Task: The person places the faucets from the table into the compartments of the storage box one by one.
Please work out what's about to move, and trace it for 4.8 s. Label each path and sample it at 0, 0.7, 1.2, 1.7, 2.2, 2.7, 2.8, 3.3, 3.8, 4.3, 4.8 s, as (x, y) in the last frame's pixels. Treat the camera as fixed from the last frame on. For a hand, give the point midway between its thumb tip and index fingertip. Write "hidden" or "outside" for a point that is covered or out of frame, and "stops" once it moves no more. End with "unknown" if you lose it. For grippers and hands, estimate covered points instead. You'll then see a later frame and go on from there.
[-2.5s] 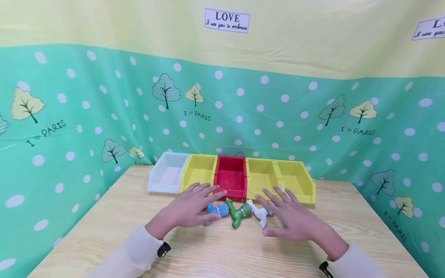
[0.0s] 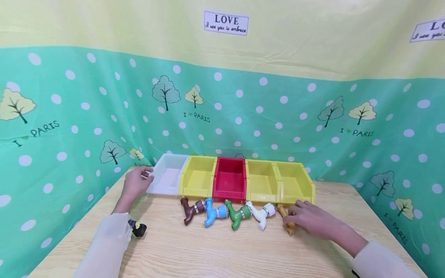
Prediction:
orange faucet: (288, 219) (291, 216) (293, 199) (291, 185) (288, 180) (288, 185) stops
right hand: (287, 227) (294, 229) (295, 211) (292, 195) (290, 190) (289, 191) (291, 191) (292, 192) (289, 194) (282, 205) (270, 210)

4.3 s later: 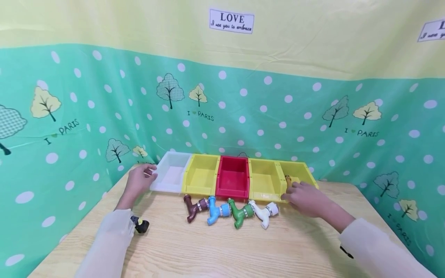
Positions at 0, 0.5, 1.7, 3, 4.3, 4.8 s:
white faucet: (264, 213) (264, 213) (262, 216) (261, 179) (258, 182) (259, 182)
right hand: (285, 204) (273, 209) (263, 227) (262, 190) (257, 191) (258, 191)

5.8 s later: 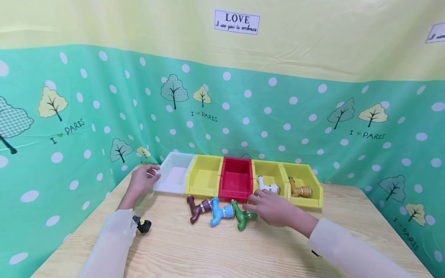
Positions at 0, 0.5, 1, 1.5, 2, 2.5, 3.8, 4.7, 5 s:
green faucet: (243, 215) (240, 215) (241, 218) (242, 212) (237, 187) (234, 175) (233, 183) (237, 184) (237, 184)
right hand: (247, 213) (238, 224) (240, 229) (242, 224) (236, 200) (232, 183) (230, 192) (236, 189) (251, 187)

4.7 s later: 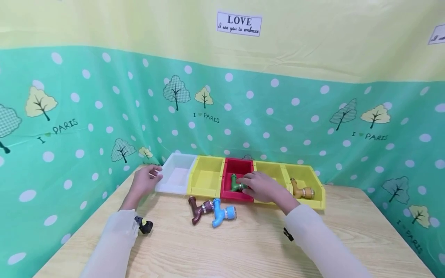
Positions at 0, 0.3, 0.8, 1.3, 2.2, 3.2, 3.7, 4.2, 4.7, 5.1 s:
brown faucet: (200, 210) (200, 210) (200, 210) (200, 210) (200, 210) (204, 208) (205, 207) (206, 202) (209, 182) (209, 176)
left hand: (157, 173) (157, 173) (157, 173) (157, 173) (167, 171) (198, 221) (198, 224) (199, 215) (201, 195) (201, 186)
right hand: (238, 189) (252, 188) (285, 187) (310, 183) (321, 188) stops

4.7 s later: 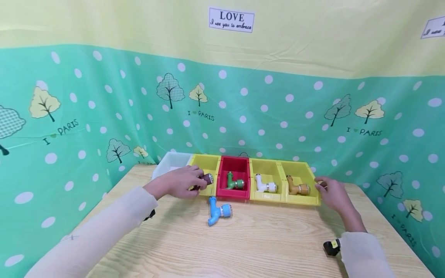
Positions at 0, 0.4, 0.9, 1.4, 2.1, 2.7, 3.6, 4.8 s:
blue faucet: (218, 212) (218, 212) (218, 212) (218, 212) (218, 212) (218, 212) (222, 211) (210, 197)
left hand: (196, 193) (196, 185) (202, 183) (203, 183) (204, 183) (204, 190) (218, 226) (204, 208)

